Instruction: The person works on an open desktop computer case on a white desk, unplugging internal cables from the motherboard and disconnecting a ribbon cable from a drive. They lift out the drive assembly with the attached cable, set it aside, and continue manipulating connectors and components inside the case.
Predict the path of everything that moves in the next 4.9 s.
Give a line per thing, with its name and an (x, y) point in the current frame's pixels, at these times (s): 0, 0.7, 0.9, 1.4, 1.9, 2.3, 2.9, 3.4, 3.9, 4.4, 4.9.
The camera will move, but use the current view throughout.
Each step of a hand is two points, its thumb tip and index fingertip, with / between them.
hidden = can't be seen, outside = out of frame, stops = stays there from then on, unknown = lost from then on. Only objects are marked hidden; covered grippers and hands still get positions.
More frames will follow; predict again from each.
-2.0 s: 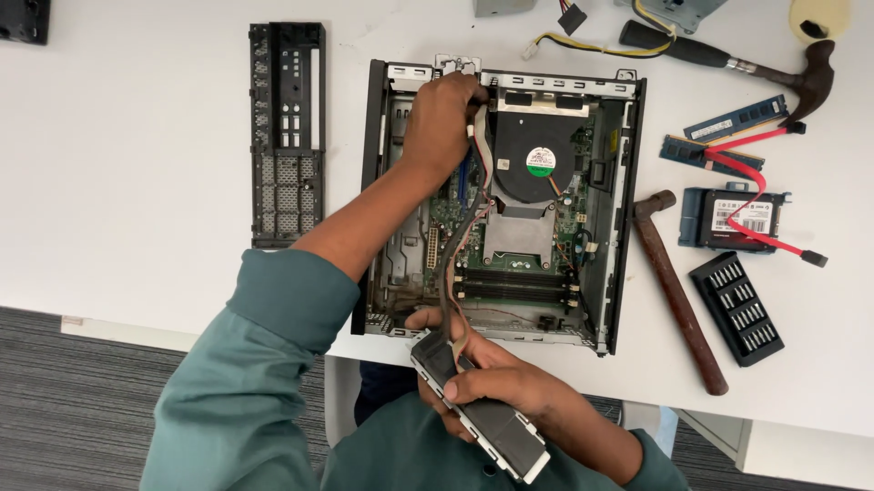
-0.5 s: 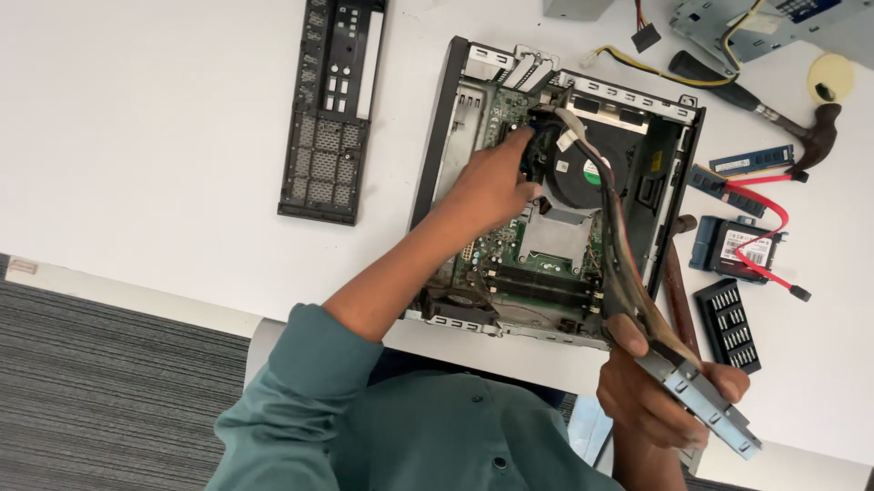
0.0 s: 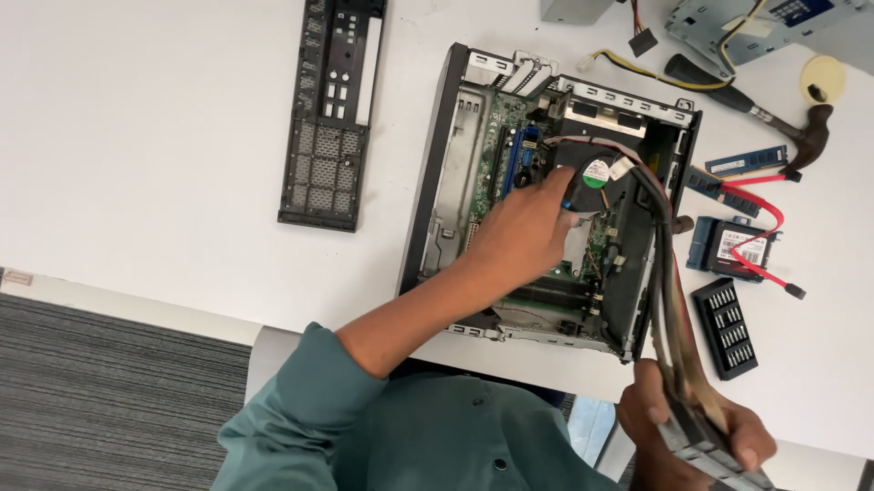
drive assembly with ribbon cable: (703, 447) (621, 290) (566, 129) hidden hidden hidden hidden hidden hidden (561, 15) (561, 15)
left hand: (572, 217)/(567, 175) (572, 197)/(569, 172) (533, 29)/(539, 18) unknown
right hand: (759, 447)/(678, 414) (604, 289)/(572, 217) (749, 196)/(655, 130) (801, 304)/(748, 277) (796, 344)/(759, 316) (764, 325)/(735, 302) (694, 300)/(689, 271) (706, 298)/(694, 303) (626, 270)/(690, 234) (623, 269)/(659, 230) (624, 281)/(667, 234)

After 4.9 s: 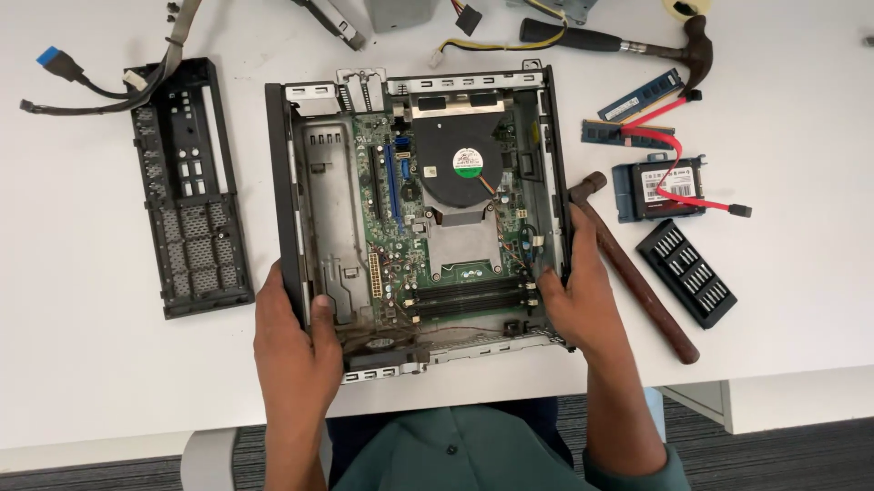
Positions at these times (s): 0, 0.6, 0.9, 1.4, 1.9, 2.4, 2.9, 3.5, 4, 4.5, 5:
left hand: (319, 296)/(284, 261) (320, 298)/(286, 263) (316, 296)/(283, 259) (316, 291)/(283, 258) (339, 276)/(296, 230) (393, 231)/(392, 230) (403, 228)/(396, 231) (362, 206)/(380, 168) (354, 188)/(366, 168) (374, 235)/(377, 220) (390, 238)/(388, 204)
right hand: (546, 266)/(568, 204) (544, 247)/(585, 187) (489, 205)/(486, 122) (446, 205)/(460, 113) (523, 268)/(578, 209) (541, 253)/(573, 198) (539, 249)/(570, 199) stops

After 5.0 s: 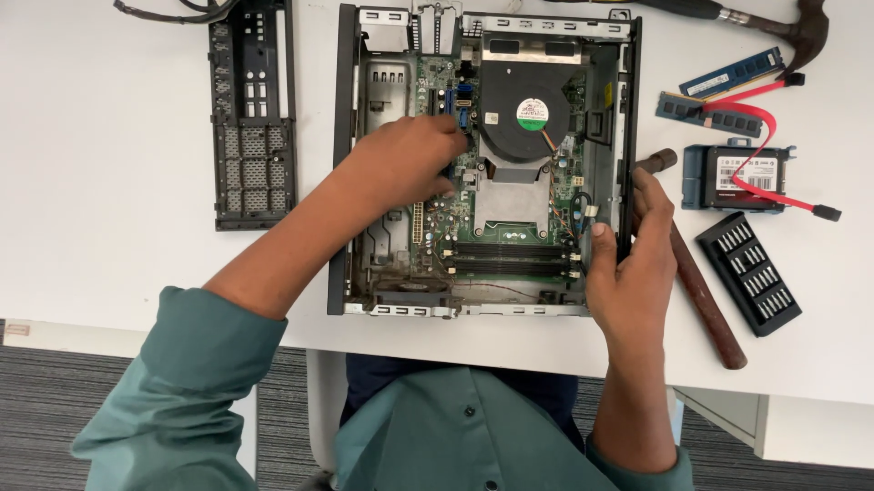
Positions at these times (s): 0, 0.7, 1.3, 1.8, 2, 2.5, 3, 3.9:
left hand: (445, 192)/(448, 157) (450, 186)/(442, 174) (394, 195)/(395, 196) (431, 160)/(411, 154) (446, 193)/(418, 175) (435, 193)/(417, 172) (444, 186)/(415, 183) (431, 181)/(421, 184)

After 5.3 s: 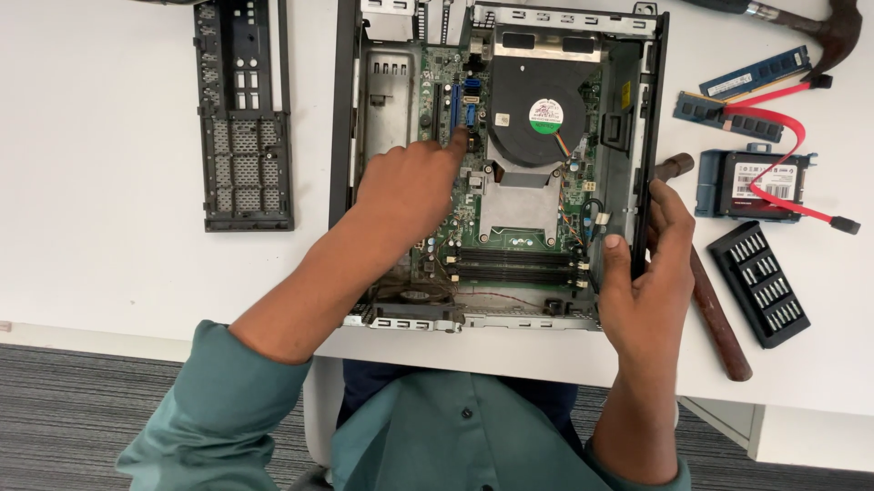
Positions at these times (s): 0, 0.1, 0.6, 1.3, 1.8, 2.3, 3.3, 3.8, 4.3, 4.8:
left hand: (428, 182)/(459, 127) (431, 181)/(464, 131) (438, 181)/(464, 149) (432, 187)/(463, 142) (413, 240)/(406, 219) (433, 261)/(410, 250) (597, 123)/(481, 22) (587, 101)/(488, 16) (510, 30)/(511, 3) (521, 33)/(519, 2)
right hand: (617, 235)/(660, 184) (617, 235)/(661, 184) (616, 234)/(661, 183) (615, 232)/(659, 183) (619, 233)/(665, 185) (629, 264)/(666, 223) (637, 260)/(669, 204) (638, 260)/(671, 201) (636, 251)/(665, 203) (636, 239)/(664, 205)

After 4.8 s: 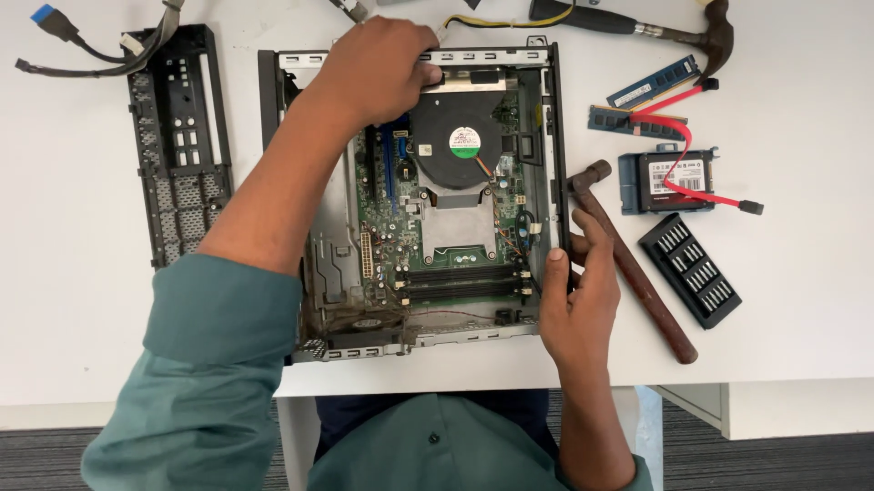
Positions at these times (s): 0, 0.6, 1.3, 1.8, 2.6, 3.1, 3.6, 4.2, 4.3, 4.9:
thin red and black wire: (453, 314) (453, 314) (453, 314) (453, 314) (453, 314) (453, 314) (453, 314) (441, 297) (438, 291) (418, 314)
left hand: (435, 75)/(429, 49) (445, 74)/(414, 7) (487, 177)/(437, 76) (493, 193)/(423, 83) (305, 291)/(268, 260) (322, 291)/(270, 250) (364, 292)/(372, 287) (363, 250)/(383, 234) (369, 246)/(378, 235) (345, 267)/(336, 237)
right hand: (558, 247)/(579, 213) (552, 249)/(573, 215) (552, 253)/(574, 217) (553, 249)/(573, 216) (558, 251)/(571, 217) (601, 281)/(606, 263) (535, 250)/(567, 213) (528, 242)/(562, 207) (535, 243)/(562, 211) (429, 307)/(430, 281)

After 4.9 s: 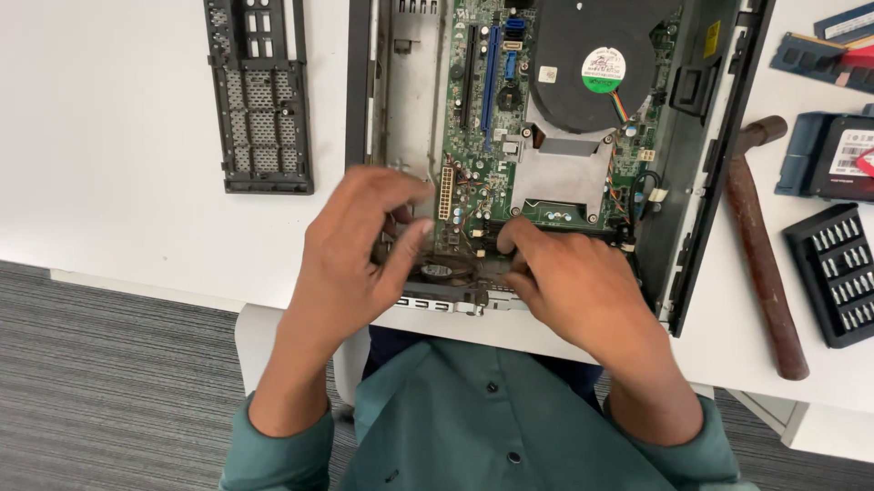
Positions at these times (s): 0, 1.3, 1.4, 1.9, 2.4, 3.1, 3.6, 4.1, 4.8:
thin red and black wire: (492, 276) (533, 189) (532, 187) (535, 186) (537, 183) (535, 187) (528, 188) stops
left hand: (426, 225)/(422, 190) (457, 192)/(460, 189) (457, 191)/(458, 190) (461, 179)/(456, 184) (464, 182)/(463, 187) (452, 180)/(485, 187) (471, 208)/(452, 200) (458, 194)/(439, 198) (454, 189)/(442, 201)
right hand: (508, 275)/(515, 244) (590, 233)/(622, 197) (591, 233)/(624, 198) (586, 233)/(619, 198) (589, 230)/(619, 195) (586, 233)/(616, 196) (584, 235)/(617, 191) (580, 233)/(614, 189) (581, 229)/(612, 182)

